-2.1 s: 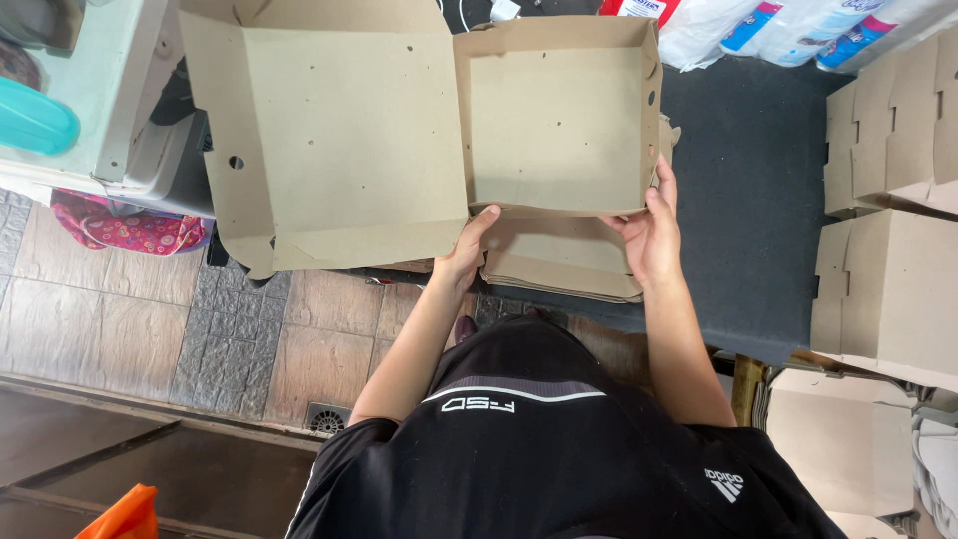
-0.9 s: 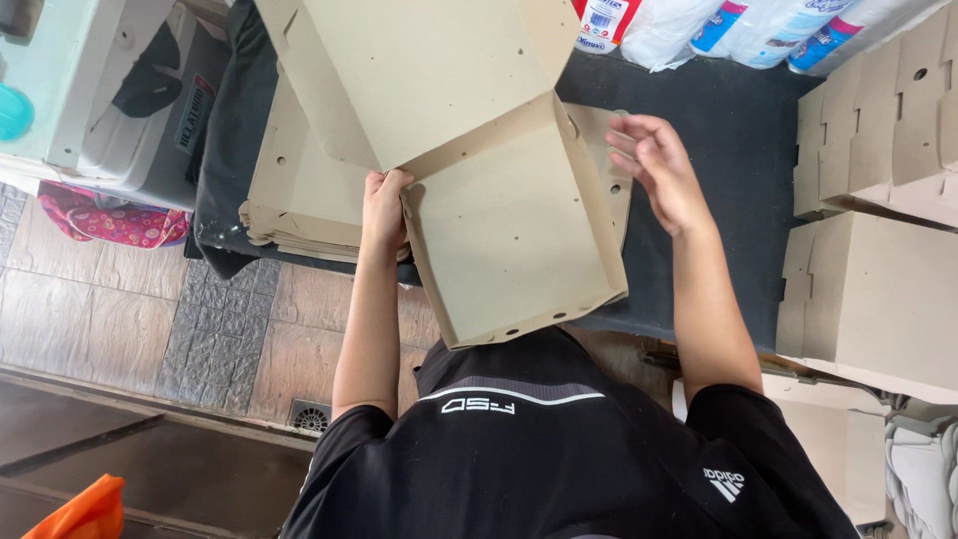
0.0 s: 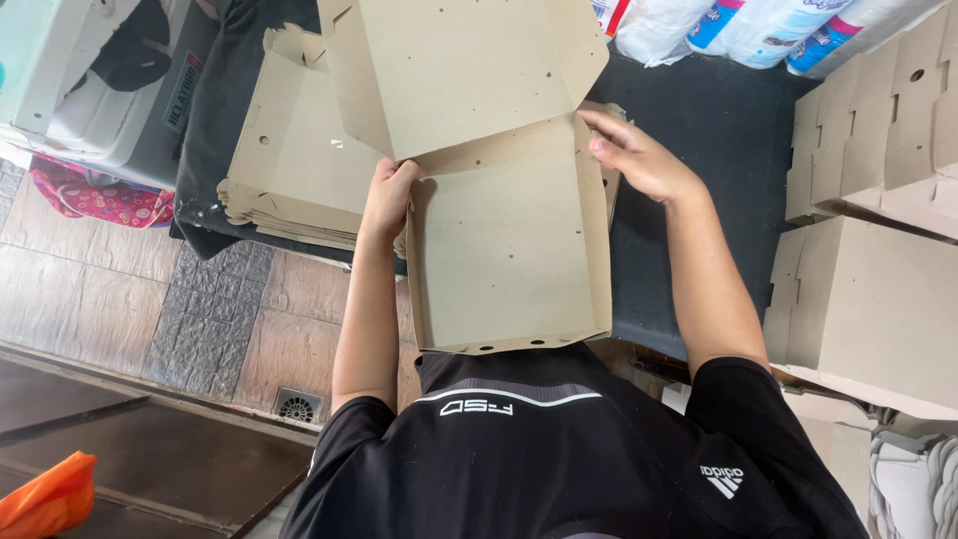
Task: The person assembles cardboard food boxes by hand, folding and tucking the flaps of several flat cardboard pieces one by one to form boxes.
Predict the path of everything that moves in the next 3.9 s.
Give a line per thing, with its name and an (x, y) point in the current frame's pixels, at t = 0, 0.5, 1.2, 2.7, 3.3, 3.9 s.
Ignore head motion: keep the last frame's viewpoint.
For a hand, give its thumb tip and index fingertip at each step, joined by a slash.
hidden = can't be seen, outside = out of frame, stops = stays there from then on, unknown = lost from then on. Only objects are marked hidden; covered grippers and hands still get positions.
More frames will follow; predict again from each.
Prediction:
brown cardboard clamshell food box: (488, 157) (494, 158) (509, 163) (501, 157) (464, 166) (512, 192)
left hand: (418, 170)/(409, 170) (420, 179)/(404, 179) (436, 177)/(425, 177) (407, 132)/(379, 94) (400, 124)/(372, 66) (461, 190)/(486, 131)
right hand: (587, 137)/(569, 107) (622, 116)/(596, 124) (601, 154)/(592, 135) (585, 164)/(584, 151) (525, 192)/(520, 166) (659, 153)/(647, 163)

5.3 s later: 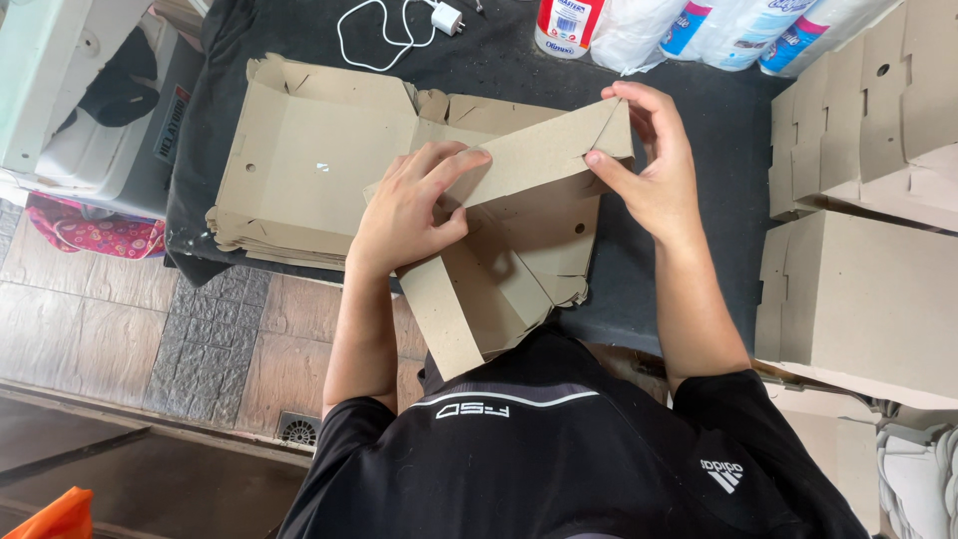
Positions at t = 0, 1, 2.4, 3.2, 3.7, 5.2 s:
brown cardboard clamshell food box: (501, 210) (466, 201) (391, 186) (392, 179) (381, 184) (403, 163)
left hand: (453, 211)/(484, 161) (397, 201)/(375, 148) (309, 159)/(326, 156) (319, 141)/(301, 169) (315, 139)/(304, 167) (337, 153)/(329, 98)
right hand: (590, 150)/(612, 92) (609, 152)/(605, 117) (475, 97)/(472, 59) (494, 97)/(498, 67) (468, 114)/(455, 71) (486, 159)/(483, 100)

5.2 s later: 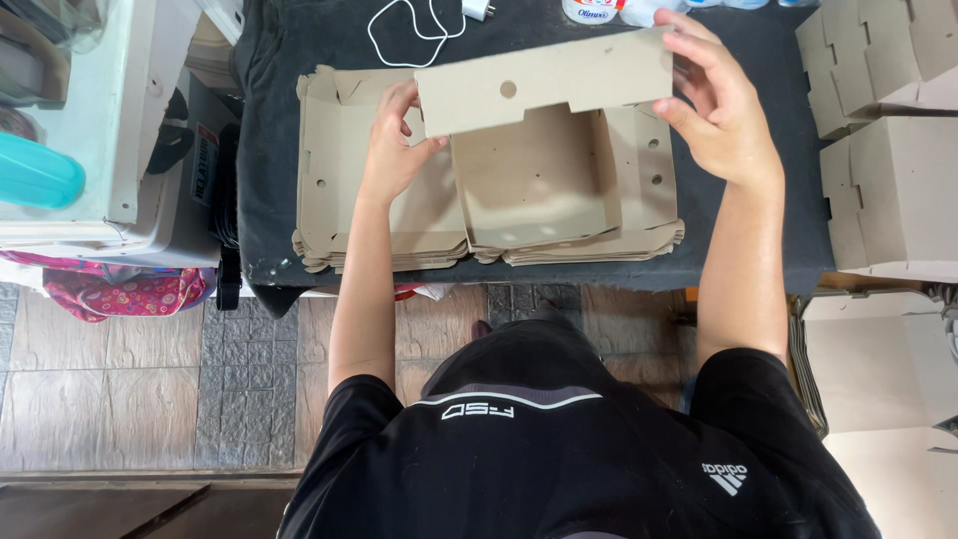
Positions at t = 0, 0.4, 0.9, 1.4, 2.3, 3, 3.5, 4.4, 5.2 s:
brown cardboard clamshell food box: (539, 132) (547, 151) (542, 162) (534, 164) (591, 143) (771, 164) (935, 198) outside outside
left hand: (441, 142)/(431, 88) (442, 170)/(457, 124) (450, 190)/(466, 156) (491, 234)/(464, 189) (505, 209)/(483, 178) (653, 194)/(649, 161) (830, 154)/(840, 130) (896, 107)/(905, 98) (830, 177)/(839, 157)
right hand: (658, 101)/(664, 40) (647, 162)/(650, 104) (640, 205)/(631, 168) (610, 207)/(620, 185) (634, 241)/(651, 189) (774, 275)/(786, 234) (873, 316)/(920, 301) (905, 260)/outside (771, 242)/(765, 232)

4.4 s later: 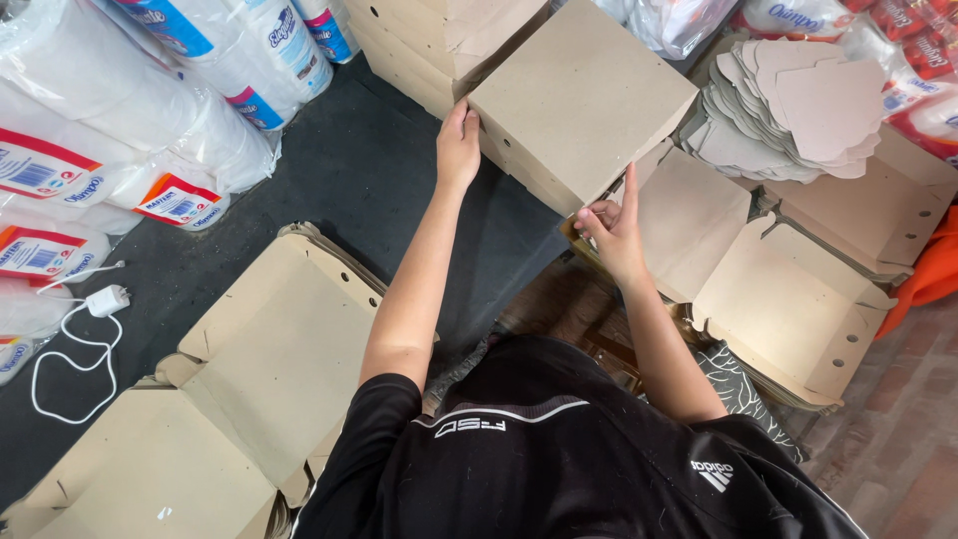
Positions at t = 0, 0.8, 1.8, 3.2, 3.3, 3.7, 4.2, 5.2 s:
brown cardboard clamshell food box: (578, 105) (554, 126) stops
brown cardboard clamshell food box with white mark: (232, 419) (232, 419) (252, 408) (250, 409) (251, 409) (246, 413) (259, 416) (255, 425)
left hand: (470, 110)/(474, 92) (473, 214)/(467, 189) (370, 316)/(362, 303) (357, 346)/(345, 336) (361, 350)/(348, 342) (354, 382)/(334, 352) (360, 441)/(359, 404) (354, 448)/(337, 424)
right hand: (582, 211)/(634, 165) (500, 266)/(492, 259) (427, 345)/(425, 344) (374, 348)/(386, 341) (375, 349)/(386, 341) (380, 346)/(385, 347) (326, 262)/(317, 278) (242, 300)/(246, 295)

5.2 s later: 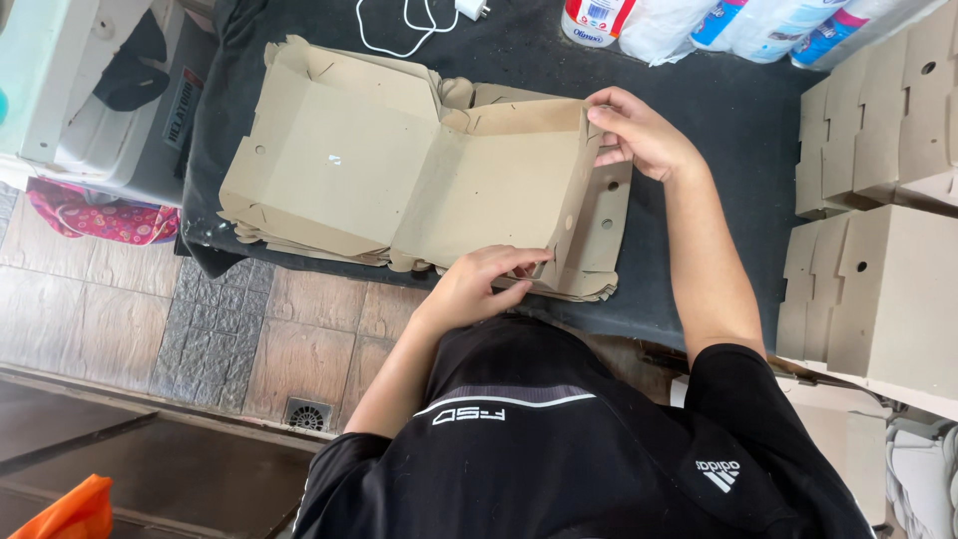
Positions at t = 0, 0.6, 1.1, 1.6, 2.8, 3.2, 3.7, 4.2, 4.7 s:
brown cardboard clamshell food box with white mark: (428, 180) (434, 169) (433, 167) (425, 172) (428, 160) (423, 161) (423, 154) (423, 141) (412, 127)
left hand: (528, 283)/(550, 258) (522, 250)/(521, 237) (460, 271)/(456, 262) (409, 269)/(405, 257) (390, 214)/(419, 194) (416, 216)/(404, 202) (440, 225)/(409, 198) (443, 226)/(427, 207) (406, 218)/(381, 190)
right hand: (587, 111)/(583, 111) (537, 240)/(527, 186) (570, 176)/(595, 135) (566, 172)/(603, 120) (602, 186)/(614, 151) (602, 190)/(609, 155) (597, 193)/(606, 156) (586, 199)/(613, 152) (639, 182)/(639, 153)

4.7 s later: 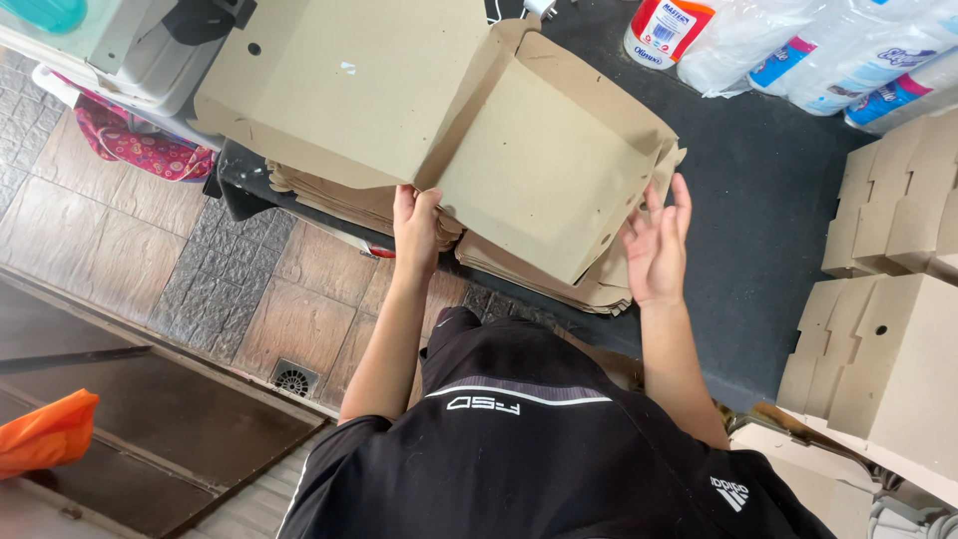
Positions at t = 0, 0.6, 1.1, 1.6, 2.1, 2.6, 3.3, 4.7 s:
brown cardboard clamshell food box with white mark: (461, 114) (508, 152) (529, 162) (536, 173) (539, 179) (538, 180) (547, 173) (600, 225)
left hand: (438, 201)/(419, 169) (430, 196)/(421, 159) (454, 194)/(463, 161) (469, 192)/(477, 163) (480, 188)/(485, 161) (476, 178)/(458, 134) (452, 138)/(466, 100) (568, 207)/(593, 177)
right hand: (675, 208)/(680, 181) (682, 147)/(665, 141) (623, 152)/(617, 137) (613, 186)/(611, 169) (607, 209)/(607, 186) (607, 200)/(605, 184) (629, 184)/(626, 170) (785, 175)/(757, 151)

